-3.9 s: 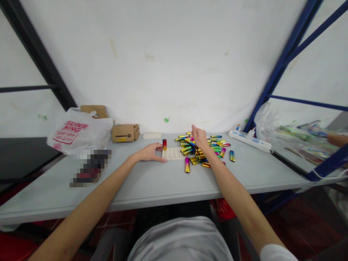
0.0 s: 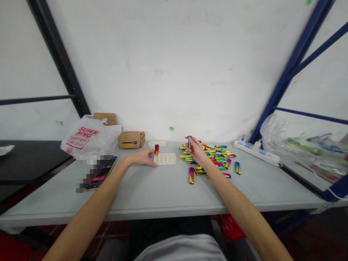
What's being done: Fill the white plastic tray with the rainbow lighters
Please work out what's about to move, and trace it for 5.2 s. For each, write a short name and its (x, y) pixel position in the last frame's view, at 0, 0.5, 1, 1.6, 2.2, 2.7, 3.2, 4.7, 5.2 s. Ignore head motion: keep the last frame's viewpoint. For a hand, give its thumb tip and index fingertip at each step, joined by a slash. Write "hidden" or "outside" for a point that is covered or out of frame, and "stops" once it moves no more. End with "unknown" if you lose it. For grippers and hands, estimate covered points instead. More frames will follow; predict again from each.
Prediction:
white plastic tray: (165, 159) (178, 158) (178, 160) (178, 159) (176, 160) (175, 160) (176, 160) (179, 159) (179, 159)
blue and gold lighter: (189, 143) (186, 146) (184, 147) (185, 149) (178, 155) (172, 156) (172, 154) stops
left hand: (158, 166)/(156, 157) (173, 167)/(167, 159) (173, 169)/(168, 160) (172, 170)/(168, 160) (172, 169)/(169, 159) (172, 169)/(170, 159) (172, 169)/(169, 159) stops
right hand: (189, 138)/(186, 138) (181, 145)/(186, 152) (180, 146)/(182, 151) (180, 147)/(185, 153) (175, 149)/(178, 153) (171, 153)/(173, 154) (171, 153)/(172, 154) unknown

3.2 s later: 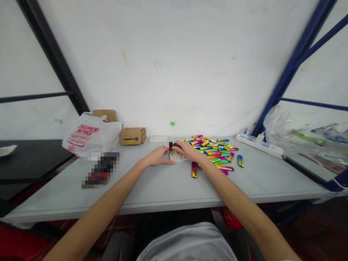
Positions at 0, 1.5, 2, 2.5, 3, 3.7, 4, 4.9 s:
pink and gold lighter: (194, 170) (194, 170) (194, 170) (194, 170) (193, 167) (189, 137) (189, 145) (185, 150)

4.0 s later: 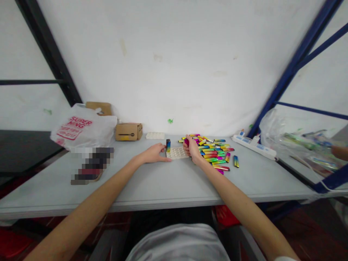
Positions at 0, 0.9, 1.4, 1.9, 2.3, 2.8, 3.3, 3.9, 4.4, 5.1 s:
pink and gold lighter: (186, 144) (183, 148) (175, 151) (170, 150) stops
blue and gold lighter: hidden hidden hidden hidden hidden hidden (193, 144) (183, 145) (188, 143) (181, 148)
right hand: (186, 134)/(187, 146) (182, 139)/(182, 150) (173, 146)/(174, 147) (169, 147)/(170, 147) (169, 148)/(170, 147) (185, 142)/(185, 144) (192, 145)/(191, 146) (182, 138)/(183, 143) (181, 139)/(185, 147) (178, 144)/(181, 149)

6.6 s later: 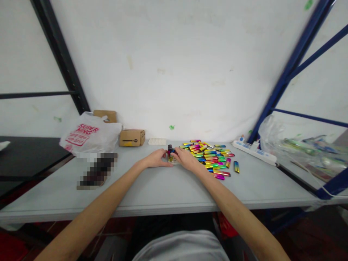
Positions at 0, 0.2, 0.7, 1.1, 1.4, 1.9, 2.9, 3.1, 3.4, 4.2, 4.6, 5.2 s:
green and gold lighter: hidden hidden hidden hidden (196, 153) (197, 148) (186, 151) (186, 152) (185, 154) (179, 155) (174, 157) (171, 156)
right hand: (172, 155)/(174, 155) (172, 156)/(173, 156) (171, 157)/(172, 156) (184, 151)/(186, 153) (194, 154)/(195, 156) (196, 144)/(195, 145) (180, 149)/(185, 157) (179, 149)/(188, 157) (184, 146)/(187, 157) (176, 153)/(177, 152) (175, 154)/(175, 153) (168, 161)/(175, 162)

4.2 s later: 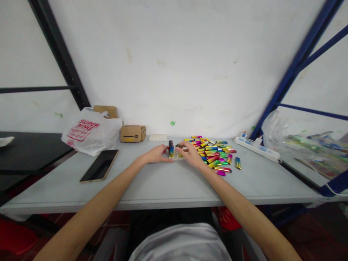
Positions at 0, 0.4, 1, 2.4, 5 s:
white plastic tray: (179, 154) (179, 154) (178, 152) (181, 153) (176, 161)
green and gold lighter: (180, 150) (175, 152) (173, 151) (167, 154) (167, 154)
blue and gold lighter: hidden hidden hidden (199, 140) (174, 150)
right hand: (177, 148)/(178, 148) (176, 149)/(176, 148) (169, 156)/(176, 157) (193, 140)/(192, 138) (173, 152)/(176, 153)

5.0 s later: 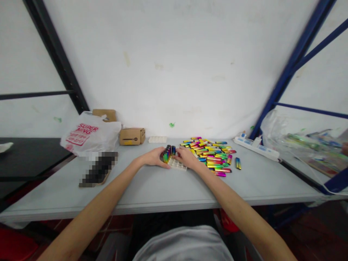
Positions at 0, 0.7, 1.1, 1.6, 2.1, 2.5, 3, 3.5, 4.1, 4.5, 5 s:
pink and gold lighter: hidden (192, 148) (193, 143) (195, 143) (188, 144) (189, 149) (183, 150) (177, 150) (174, 151) stops
right hand: (173, 154)/(176, 155) (188, 149)/(188, 147) (190, 141)/(188, 140) (188, 142)/(191, 142) (185, 142)/(185, 148) (188, 142)/(190, 152) unknown

